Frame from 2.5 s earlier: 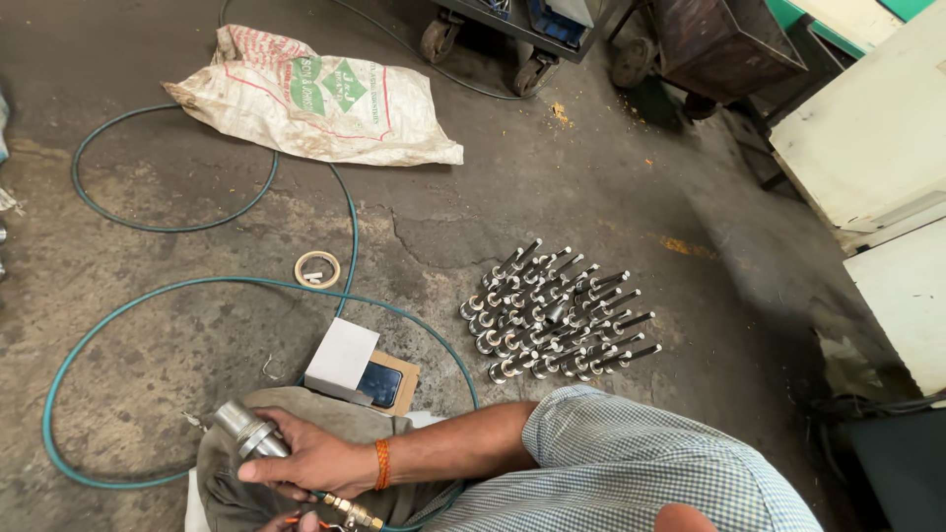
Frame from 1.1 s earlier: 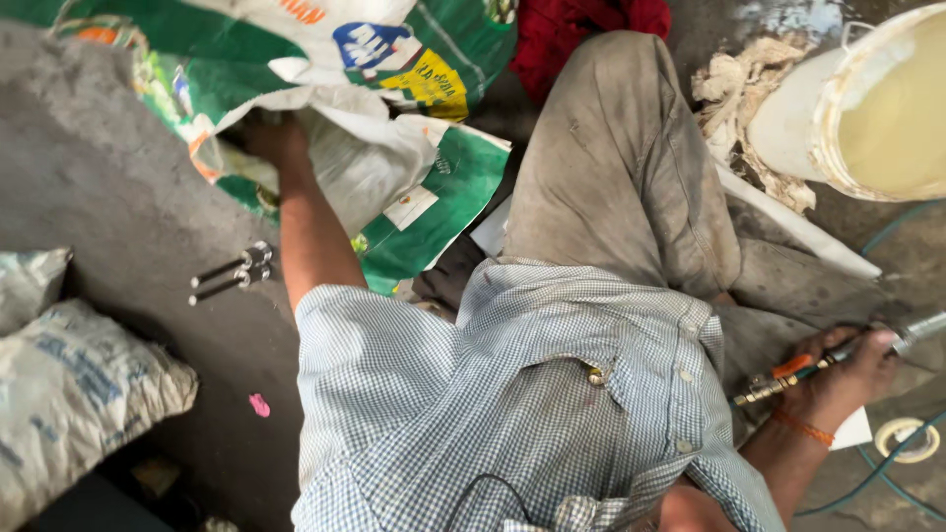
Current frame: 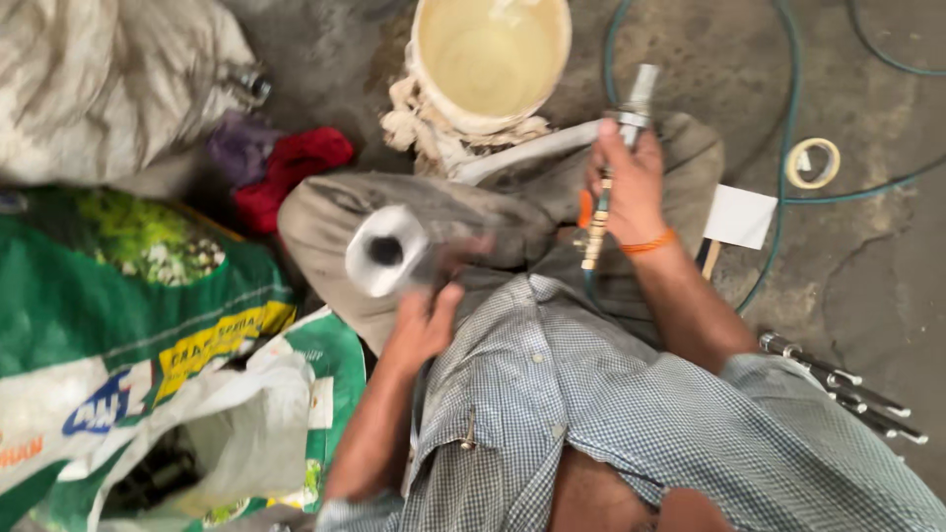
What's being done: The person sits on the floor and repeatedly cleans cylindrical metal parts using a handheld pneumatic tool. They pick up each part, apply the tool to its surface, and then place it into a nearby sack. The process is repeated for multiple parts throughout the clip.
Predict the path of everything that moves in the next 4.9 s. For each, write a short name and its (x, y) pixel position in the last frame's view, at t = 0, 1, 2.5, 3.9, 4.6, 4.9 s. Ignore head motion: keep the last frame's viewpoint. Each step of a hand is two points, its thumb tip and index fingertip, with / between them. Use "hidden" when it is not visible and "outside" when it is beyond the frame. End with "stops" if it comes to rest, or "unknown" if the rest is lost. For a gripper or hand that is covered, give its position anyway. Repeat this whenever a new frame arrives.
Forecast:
pneumatic tool with orange valve and hose: (628, 130) (623, 173) (562, 245) (667, 163) (602, 207) (567, 187)
steel cylindrical part with shaft: (389, 251) (547, 176) (523, 192) (711, 93) (573, 130) (537, 118)
left hand: (455, 282)/(467, 254) (490, 226)/(473, 202) (443, 137)/(480, 79) (647, 251)/(634, 227) (600, 169)/(615, 205) (569, 155)/(598, 168)
right hand: (604, 130)/(608, 139) (595, 197)/(601, 188) (531, 275)/(534, 241) (639, 163)/(643, 156) (627, 220)/(604, 217) (564, 254)/(576, 189)

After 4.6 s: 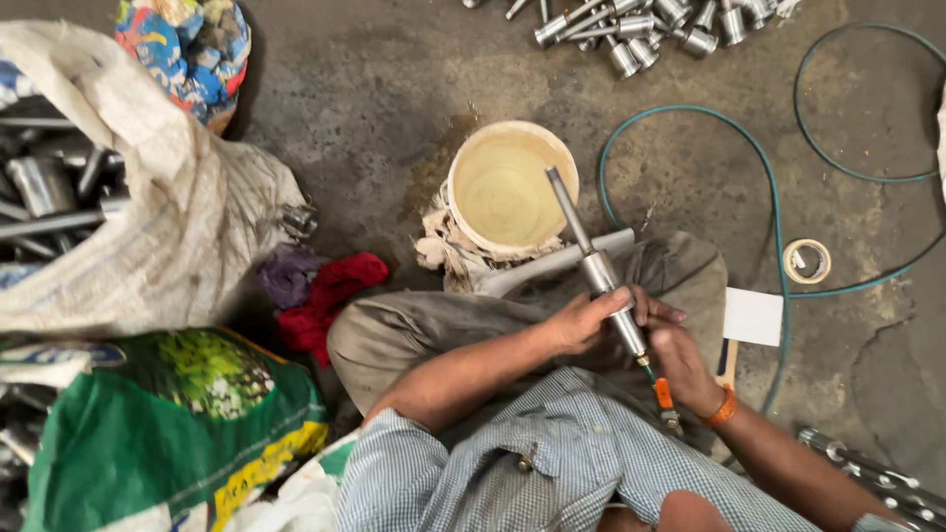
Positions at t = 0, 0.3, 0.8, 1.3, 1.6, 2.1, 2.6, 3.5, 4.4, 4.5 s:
pneumatic tool with orange valve and hose: (627, 325) (592, 308) (579, 290) (586, 275) (592, 261) (596, 238) (575, 217) (564, 212) (575, 259) (573, 275)
steel cylindrical part with shaft: (591, 259) (558, 249) (542, 236) (538, 227) (538, 221) (535, 208) (521, 197) (516, 195) (523, 216) (532, 223)
left hand: (624, 296)/(640, 326) (592, 282)/(619, 291) (576, 257)/(611, 272) (563, 243)/(610, 254) (560, 238)/(607, 245) (567, 239)/(599, 234) (573, 244)/(597, 249) (568, 244)/(593, 238) (531, 221)/(572, 235) (541, 229)/(574, 246)
right hand: (650, 335)/(627, 330) (595, 369)/(600, 310) (586, 353)/(587, 285) (611, 320)/(601, 269) (639, 291)/(604, 252) (655, 238)/(601, 231) (640, 210)/(584, 215) (619, 202)/(577, 208) (601, 298)/(604, 250) (584, 321)/(593, 286)

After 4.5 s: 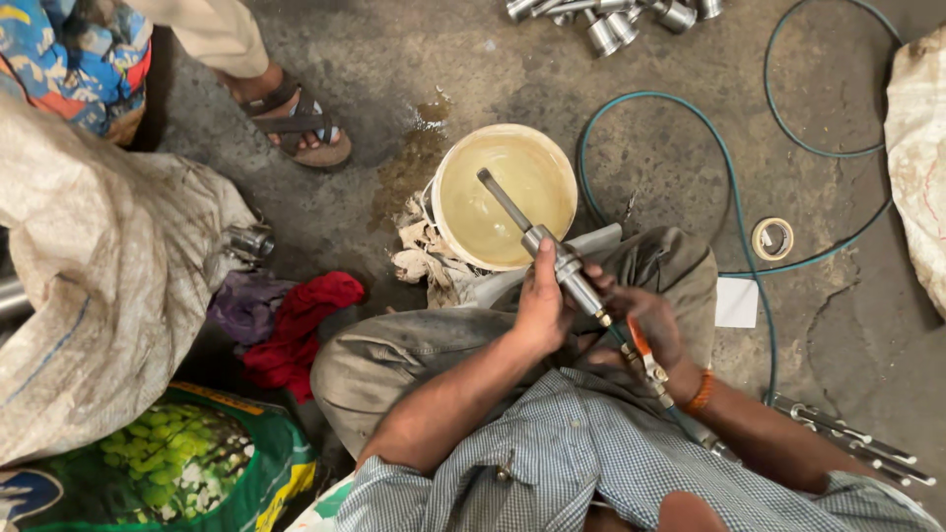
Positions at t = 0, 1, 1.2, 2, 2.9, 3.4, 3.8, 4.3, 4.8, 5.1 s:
pneumatic tool with orange valve and hose: (582, 293) (588, 308) (586, 293) (595, 318) (610, 313) (631, 275) (636, 265) (662, 244) (673, 234) (675, 255)
steel cylindrical part with shaft: (534, 236) (564, 260) (557, 255) (561, 274) (604, 263) (607, 105) hidden hidden hidden hidden
left hand: (543, 242)/(576, 256) (620, 273)/(615, 273) (602, 254)/(590, 240) (545, 233)/(516, 229) (628, 224)/(611, 206) (655, 79)/(612, 82) unknown
right hand: (601, 345)/(607, 306) (567, 333)/(565, 308) (573, 308)/(589, 282) (574, 337)/(574, 316) (593, 334)/(600, 324) (616, 294)/(618, 291) (622, 284)/(620, 279) (653, 257)/(662, 274) (664, 239)/(669, 253) (661, 248)/(678, 267)

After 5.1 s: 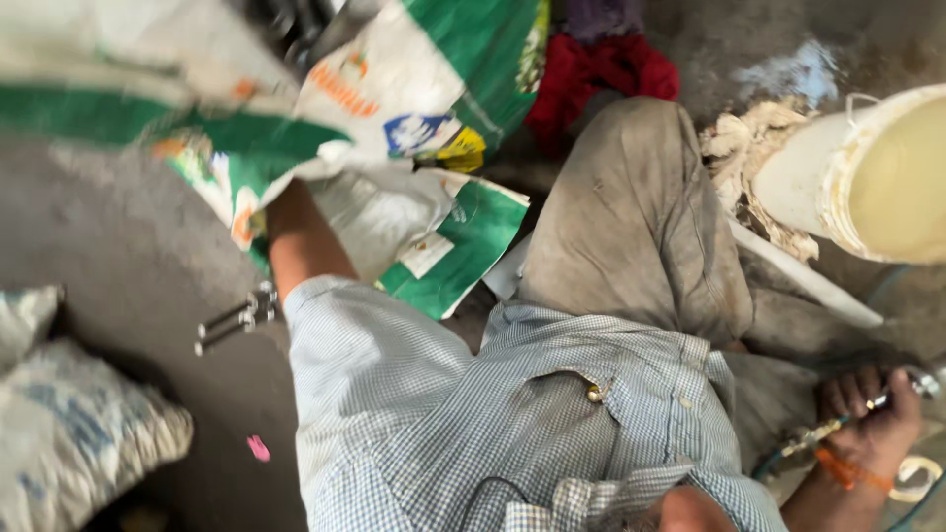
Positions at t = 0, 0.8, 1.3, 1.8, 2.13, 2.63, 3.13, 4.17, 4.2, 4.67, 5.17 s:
pneumatic tool with orange valve and hose: (902, 390) (882, 379) (871, 361) (845, 327) (813, 304) (804, 314) (818, 350) (794, 360) (792, 363) (792, 369) (849, 364)
steel cylindrical part with shaft: hidden hidden hidden (449, 209) (679, 154) (867, 252) (933, 317) (848, 299) (844, 299) (849, 313) (944, 325)
left hand: (306, 90)/(270, 71) (354, 161)/(339, 122) (376, 213)/(380, 180) (480, 228)/(466, 185) (730, 181)/(715, 153) outside/(927, 311) outside unknown
right hand: (899, 372)/(886, 399) (862, 363)/(848, 385) (847, 347)/(829, 369) (809, 324)/(810, 319) (771, 300)/(771, 309) (756, 320)/(761, 308) (778, 358)/(784, 343) (762, 360)/(766, 350) (758, 361)/(764, 351) (756, 366)/(764, 360) (818, 351)/(819, 346)

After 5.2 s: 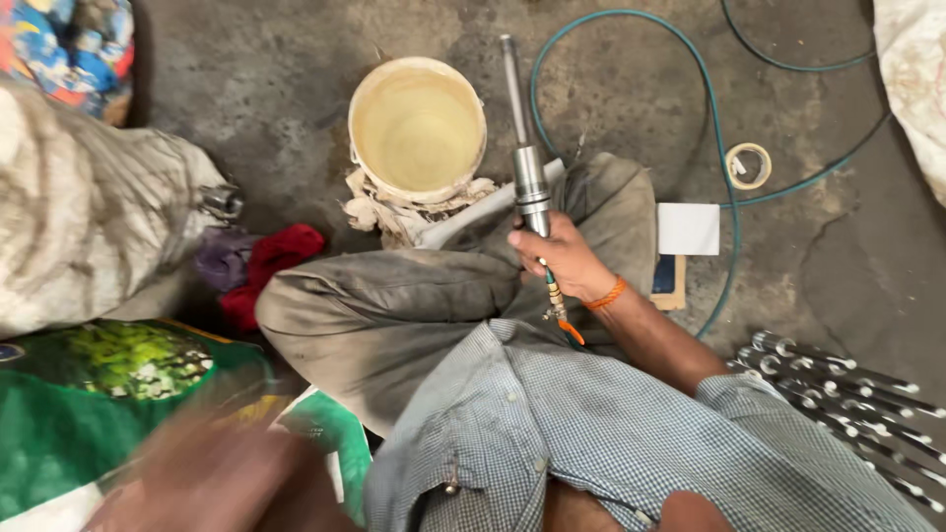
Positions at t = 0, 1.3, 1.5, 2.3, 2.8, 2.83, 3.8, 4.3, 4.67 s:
pneumatic tool with orange valve and hose: (537, 220) (554, 238) (552, 243) (515, 226) (509, 206) (509, 204) (497, 146) (478, 134) (473, 134)
steel cylindrical part with shaft: (525, 152) (515, 175) (505, 174) (469, 176) (460, 165) (459, 162) (439, 133) (429, 124) (426, 123)
right hand: (514, 240)/(518, 232) (545, 239)/(540, 250) (562, 225)/(552, 222) (528, 277)/(519, 218) (524, 240)/(516, 195) (526, 235)/(518, 193) (547, 122)/(509, 142) (520, 109)/(495, 130) (512, 108)/(488, 129)

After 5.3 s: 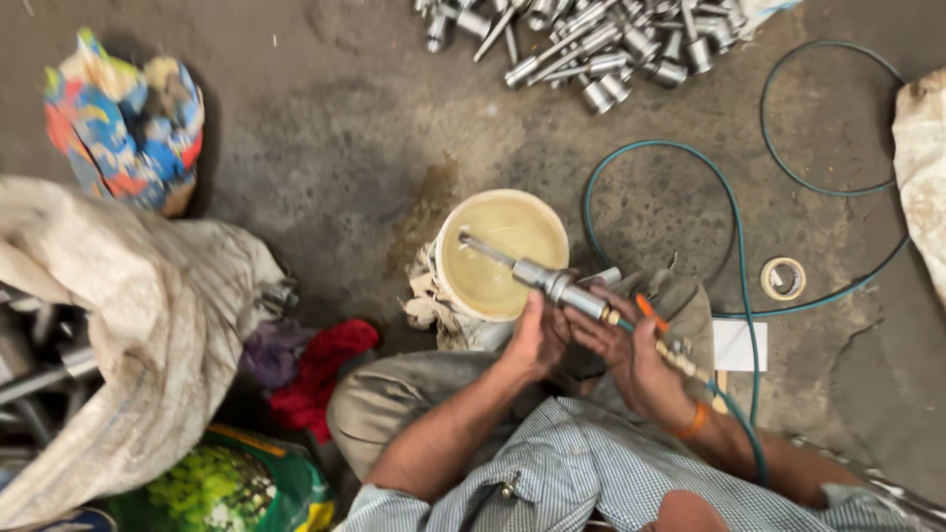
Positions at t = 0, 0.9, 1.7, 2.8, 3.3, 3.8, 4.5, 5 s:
pneumatic tool with orange valve and hose: (585, 303) (602, 347) (576, 305) (569, 311) (569, 318) (594, 314) (639, 282) (665, 256)
steel cylindrical part with shaft: (525, 270) (584, 286) (555, 269) (533, 281) (529, 285) (528, 230) hidden hidden
left hand: (532, 286)/(572, 280) (608, 339)/(630, 310) (578, 314)/(566, 269) (527, 250)/(507, 249) (521, 241)/(490, 221) (561, 236)/(535, 205) (606, 4)/outside (384, 521)/(369, 523)
right hand: (644, 320)/(594, 292) (630, 343)/(578, 353) (568, 325)/(556, 318) (556, 335)/(552, 311) (556, 342)/(548, 312) (582, 338)/(580, 306) (627, 298)/(617, 292) (659, 269)/(653, 276)

